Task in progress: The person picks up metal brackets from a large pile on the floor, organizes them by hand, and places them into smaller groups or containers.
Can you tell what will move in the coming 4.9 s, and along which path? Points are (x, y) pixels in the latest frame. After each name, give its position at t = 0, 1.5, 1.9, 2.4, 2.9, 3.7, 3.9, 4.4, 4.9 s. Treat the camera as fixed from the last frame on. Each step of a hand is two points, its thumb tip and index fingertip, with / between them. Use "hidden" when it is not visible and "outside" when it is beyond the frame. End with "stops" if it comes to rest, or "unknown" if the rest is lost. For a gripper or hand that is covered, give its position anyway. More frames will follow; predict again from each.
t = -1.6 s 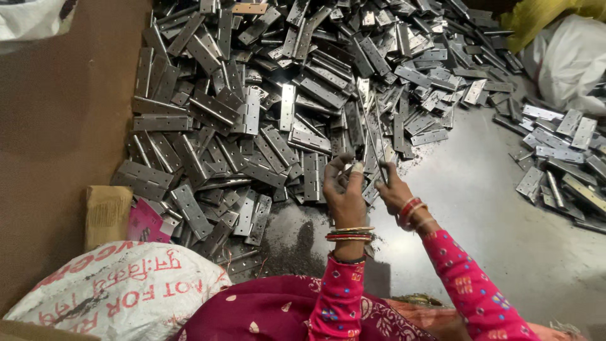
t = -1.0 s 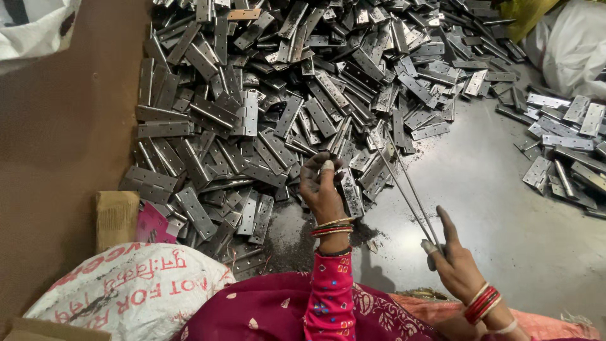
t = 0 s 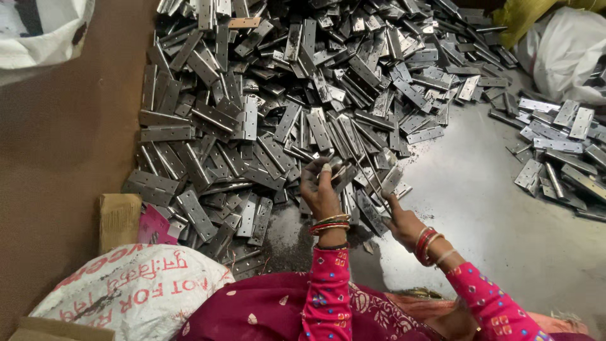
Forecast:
bent wire hook tool: (367, 169) (238, 182) stops
steel hinge: hidden (374, 179) (355, 156) (339, 175) (307, 180) (308, 182) (310, 179) (310, 177) (316, 176)
steel hinge: hidden hidden hidden (364, 171) (363, 180) (374, 156) (360, 184) (356, 183) (339, 173)
left hand: (325, 164)/(325, 160) (306, 169)/(306, 162) (327, 160)/(315, 163) (320, 162)/(307, 167) (316, 168)/(315, 165) (317, 168)/(316, 160) (319, 166)/(316, 161) (322, 167)/(316, 171) (332, 164)/(314, 182)
right hand: (386, 221)/(384, 194) (373, 191)/(384, 190) (381, 179)/(374, 177) (352, 193)/(350, 196) (367, 197)/(382, 196) (375, 188)/(383, 180) (371, 195)/(385, 189) (353, 188)/(369, 187) (367, 164)/(363, 168)

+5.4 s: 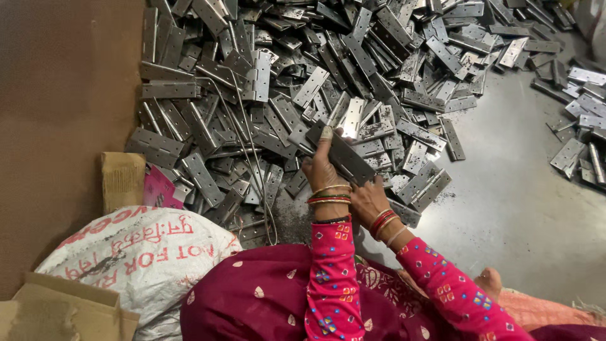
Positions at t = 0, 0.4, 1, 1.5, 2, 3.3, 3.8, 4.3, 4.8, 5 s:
steel hinge: hidden (371, 181) (417, 141) (393, 162) (342, 159) (363, 162) (354, 164) (355, 163) (359, 165) (367, 165)
dark steel hinge: (400, 211) (400, 211) (400, 211) (400, 211) (400, 211) (400, 211) (390, 214) (404, 208) (420, 205) (426, 167)
left hand: (327, 130)/(330, 130) (317, 131)/(326, 126) (344, 130)/(342, 138) (347, 133)/(345, 136) (335, 136)/(330, 144) (368, 132)/(359, 141) (354, 136)/(345, 139) (354, 134)/(353, 136) (364, 136)/(353, 140) (370, 135)/(365, 141)
right hand: (345, 203)/(344, 191) (358, 190)/(350, 183) (420, 150)/(426, 157) (383, 169)/(379, 158) (367, 201)/(371, 180) (402, 132)/(401, 137) (386, 228)/(387, 204) (402, 212)/(403, 199) (425, 199)/(432, 192) (444, 149)/(444, 139)

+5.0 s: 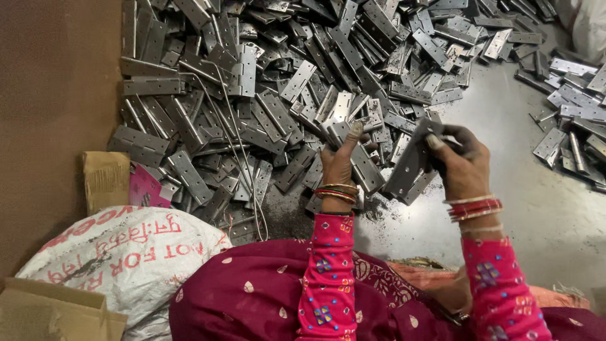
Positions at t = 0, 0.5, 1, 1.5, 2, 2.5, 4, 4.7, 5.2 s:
dark steel hinge: (413, 159) (352, 153) (338, 153) (339, 155) (339, 154) (343, 154) hidden hidden hidden
dark steel hinge: hidden hidden hidden hidden (372, 189) (388, 184) (388, 205) (462, 191) (416, 209)
left hand: (359, 129)/(355, 134) (348, 127)/(351, 126) (333, 128)/(334, 130) (334, 129)/(335, 131) (334, 130)/(334, 131) (335, 129)/(334, 131) (341, 132)/(339, 132) (345, 132)/(341, 133) (339, 135)/(338, 136)
right hand: (431, 141)/(432, 132) (350, 197)/(362, 192) (340, 201)/(360, 193) (332, 193)/(341, 183) (360, 192)/(374, 170) (381, 179)/(387, 171) (375, 205)/(385, 198) (451, 192)/(459, 192) (412, 209)/(421, 202)

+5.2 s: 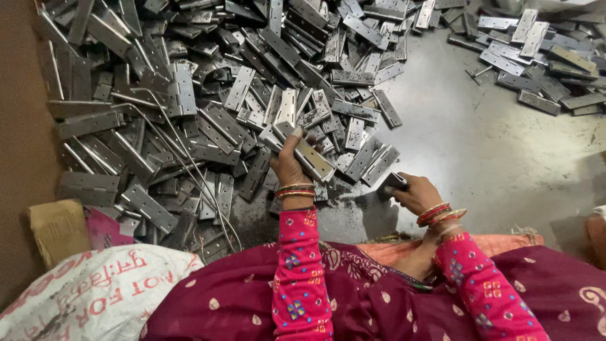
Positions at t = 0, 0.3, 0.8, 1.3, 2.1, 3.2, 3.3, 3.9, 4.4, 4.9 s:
dark steel hinge: (392, 185) (385, 144) hidden hidden hidden hidden hidden hidden hidden hidden
stack of steel hinges: (299, 152) (326, 155) (338, 184) (481, 101) hidden hidden hidden hidden hidden hidden
left hand: (301, 131)/(301, 131) (317, 127)/(326, 128) (348, 161)/(337, 157) (325, 157)/(325, 144) (288, 165)/(288, 158) (240, 192)/(239, 165) (250, 191)/(248, 168) (308, 227)/(298, 212) (299, 195)/(281, 185) (302, 134)/(266, 118)
right hand: (389, 186)/(396, 177) (391, 137)/(390, 144) (353, 169)/(336, 178) (518, 87)/(497, 82) (361, 179)/(368, 173) (328, 154)/(335, 144) (336, 153)/(344, 144) (349, 169)/(356, 161) (374, 213)/(379, 204) (401, 233)/(400, 225)

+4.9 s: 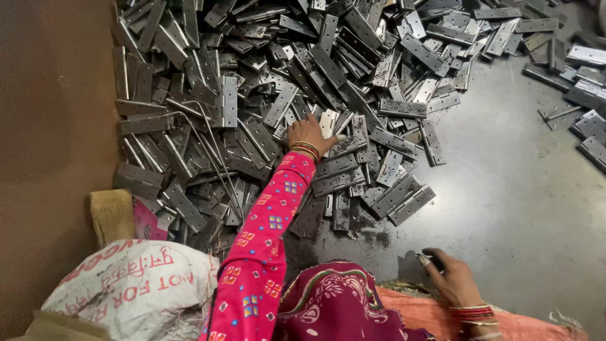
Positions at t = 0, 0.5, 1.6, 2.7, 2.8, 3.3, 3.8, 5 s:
bunch of steel hinges: (338, 170) (342, 169) (346, 198) (356, 214) (363, 220) (359, 227) (389, 246) (396, 232)
left hand: (340, 140)/(307, 119) (340, 159)/(329, 132) (334, 198)/(328, 171) (353, 228)/(350, 197) (353, 237)/(347, 195) (348, 239)/(352, 215) (373, 254)/(377, 220) (378, 239)/(386, 213)
right hand: (424, 260)/(425, 251) (400, 242)/(398, 236) (364, 210)/(357, 215) (370, 226)/(378, 206) (378, 240)/(387, 217) (361, 245)/(366, 217) (391, 259)/(394, 227) (391, 246)/(399, 225)

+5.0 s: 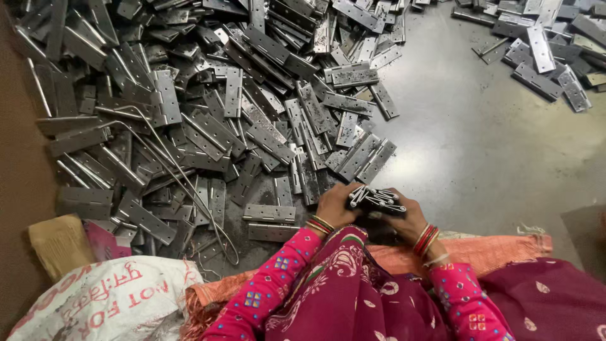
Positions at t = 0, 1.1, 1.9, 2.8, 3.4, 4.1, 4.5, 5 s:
bunch of steel hinges: (376, 200) (400, 207) (566, 35) hidden hidden hidden hidden hidden
bunch of steel hinges: hidden hidden hidden (364, 157) (366, 157) (367, 156) (372, 162) (370, 174)
left hand: (361, 211)/(363, 183) (394, 197)/(390, 198) (350, 207)/(346, 186) (333, 119)/(303, 109) (338, 128)/(306, 115) (369, 151)/(338, 126) (371, 174)/(350, 148) (373, 202)/(355, 174)
right hand: (374, 214)/(377, 192) (386, 202)/(371, 197) (583, 14)/(602, 27) (372, 161)/(393, 165) (375, 160)/(387, 169) (381, 147)/(390, 165) (382, 157)/(384, 164) (380, 172)/(379, 171)

